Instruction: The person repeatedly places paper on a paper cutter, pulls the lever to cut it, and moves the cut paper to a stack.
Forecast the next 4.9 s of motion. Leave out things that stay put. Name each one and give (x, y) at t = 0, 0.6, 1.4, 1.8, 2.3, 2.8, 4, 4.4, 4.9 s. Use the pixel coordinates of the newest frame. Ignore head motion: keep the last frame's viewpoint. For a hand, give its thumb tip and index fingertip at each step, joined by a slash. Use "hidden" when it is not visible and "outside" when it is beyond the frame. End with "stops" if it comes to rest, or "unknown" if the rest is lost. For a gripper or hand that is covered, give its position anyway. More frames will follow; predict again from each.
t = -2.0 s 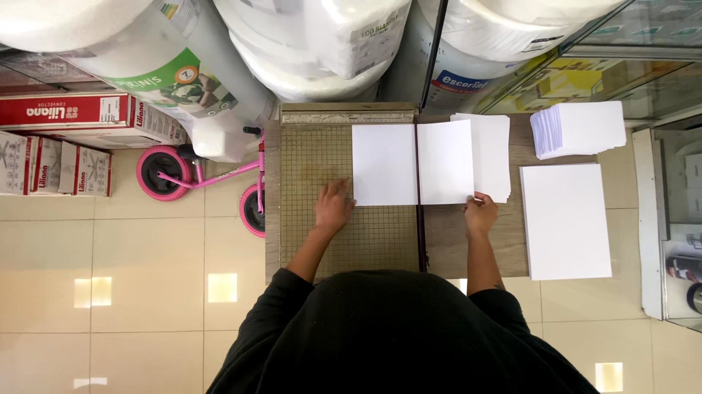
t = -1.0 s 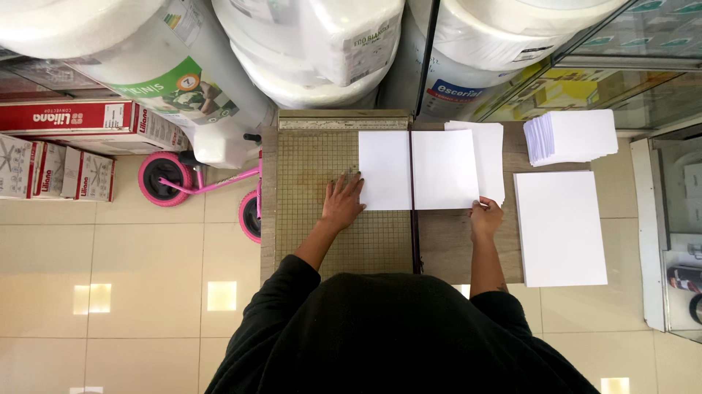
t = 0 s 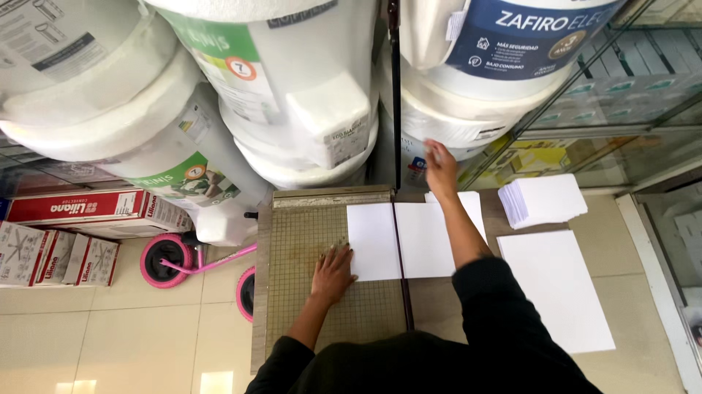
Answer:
black paper cutter lever: (396, 88) (404, 90) (397, 287) (408, 298) (405, 290) (409, 296) (391, 102) (380, 133) (380, 133)
white paper sheet: (399, 241) (397, 242) (392, 243) (380, 241) (372, 243) (371, 242) (370, 234) (383, 246) (416, 230)
left hand: (356, 277)/(352, 251) (358, 277)/(354, 251) (354, 276)/(349, 253) (354, 278)/(348, 253) (348, 280)/(345, 255) (351, 277)/(346, 254) (352, 270)/(348, 244) (363, 280)/(361, 250) (417, 278)/(403, 249)
right hand: (426, 150)/(424, 140) (423, 128)/(408, 126) (415, 303)/(408, 276) outside/(414, 353) outside/(427, 393) (426, 366)/(436, 337) (395, 110)/(398, 101) (398, 261)/(409, 249) (431, 248)/(446, 237)

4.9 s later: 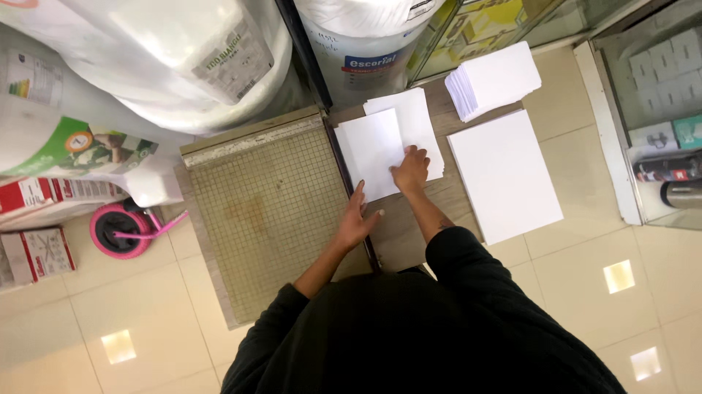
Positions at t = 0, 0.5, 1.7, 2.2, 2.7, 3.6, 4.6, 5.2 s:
small stack of white half sheets: (411, 129) (400, 145) (397, 143) (396, 142) (397, 139) (407, 139) (409, 136) (407, 130)
left hand: (382, 211)/(362, 182) (392, 163)/(355, 156) (377, 143)/(364, 147) (370, 123)/(360, 153) (345, 163)/(359, 155) (392, 135)/(387, 132) (399, 140)/(388, 127) (392, 145)/(380, 133)
right hand: (393, 168)/(407, 153) (427, 139)/(444, 122) (423, 110)/(427, 114) (416, 115)/(425, 121) (416, 117)/(427, 117) (432, 134)/(433, 124) (429, 135)/(433, 119) (425, 131)/(456, 97)

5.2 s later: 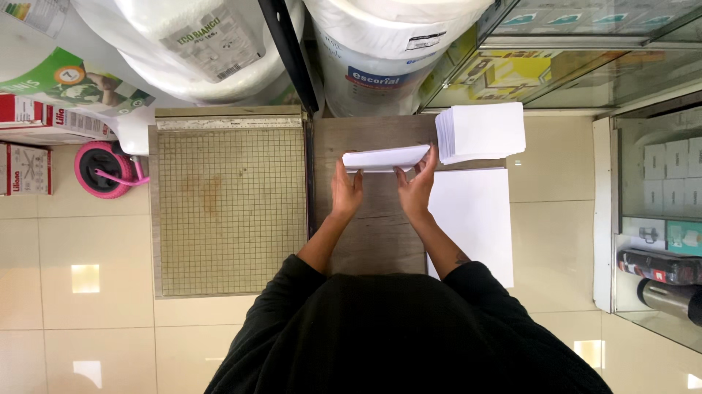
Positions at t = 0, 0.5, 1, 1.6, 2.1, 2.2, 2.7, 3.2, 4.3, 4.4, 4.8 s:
small stack of white half sheets: (384, 160) (385, 160) (372, 154) (377, 167) (382, 174) (381, 178) (382, 175) (385, 162) (360, 157) (359, 156) (370, 157)
left hand: (361, 171)/(351, 156) (362, 167)/(349, 151) (355, 161)/(335, 145) (354, 172)/(343, 156) (353, 180)/(345, 165) (353, 183)/(348, 163) (349, 180)/(343, 161) (339, 170)/(339, 159) (338, 186)/(314, 162) (342, 188)/(316, 163) (343, 190)/(319, 166)
right hand: (394, 167)/(430, 144) (401, 163)/(411, 142) (413, 166)/(459, 136) (409, 171)/(409, 166) (406, 178)/(412, 158) (405, 181)/(411, 158) (407, 182)/(411, 160) (407, 182)/(414, 177) (357, 192)/(355, 196) (356, 191)/(354, 196) (372, 219)/(367, 221)

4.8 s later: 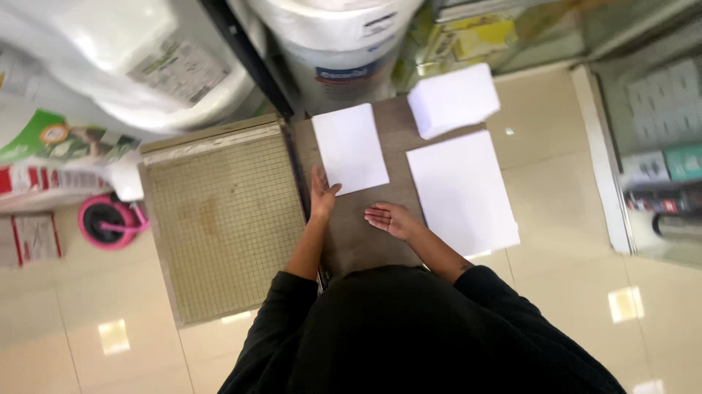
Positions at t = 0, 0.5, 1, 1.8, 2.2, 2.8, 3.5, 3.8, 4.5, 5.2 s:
white paper sheet: hidden (478, 191) (475, 189) (463, 206) (380, 220) (289, 248) (243, 221) (259, 200) (305, 166) (306, 165)
left hand: (342, 182)/(314, 165) (390, 247)/(384, 224) (408, 246)/(404, 228) (403, 254)/(394, 238) (349, 269)/(346, 268) (273, 313)/(275, 310) (200, 278)/(187, 268) (210, 254)/(196, 241) (249, 211)/(237, 180) (250, 206)/(242, 177)
right hand: (376, 204)/(371, 207) (465, 258)/(466, 261) (482, 242)/(492, 251) (493, 259)/(497, 251) (441, 243)/(438, 236) (347, 260)/(348, 252) (322, 243)/(331, 232) (318, 214)/(329, 204) (360, 170)/(367, 160) (360, 167)/(366, 159)

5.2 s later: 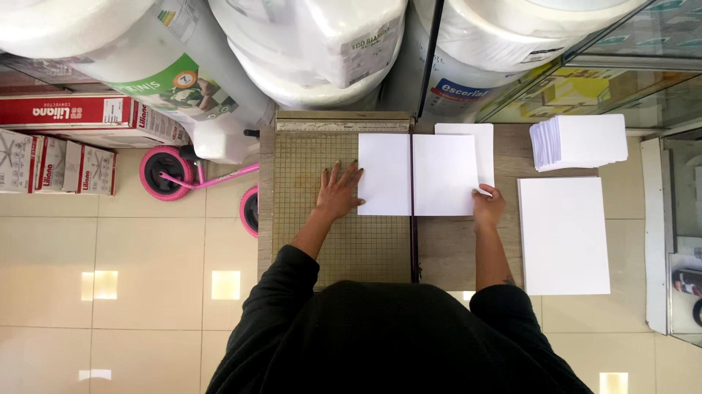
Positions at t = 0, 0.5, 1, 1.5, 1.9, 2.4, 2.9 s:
black paper cutter lever: (431, 55) (431, 55) outside (471, 13) (451, 224) (425, 232) (431, 242)
white paper sheet: (417, 175) (418, 177) (413, 174) (413, 177) (406, 182) (391, 182) (388, 181)
right hand: (473, 190)/(480, 184) (494, 100)/(502, 84) outside outside (465, 299)/(493, 309) (420, 346)/(432, 344) (427, 354)/(444, 356)

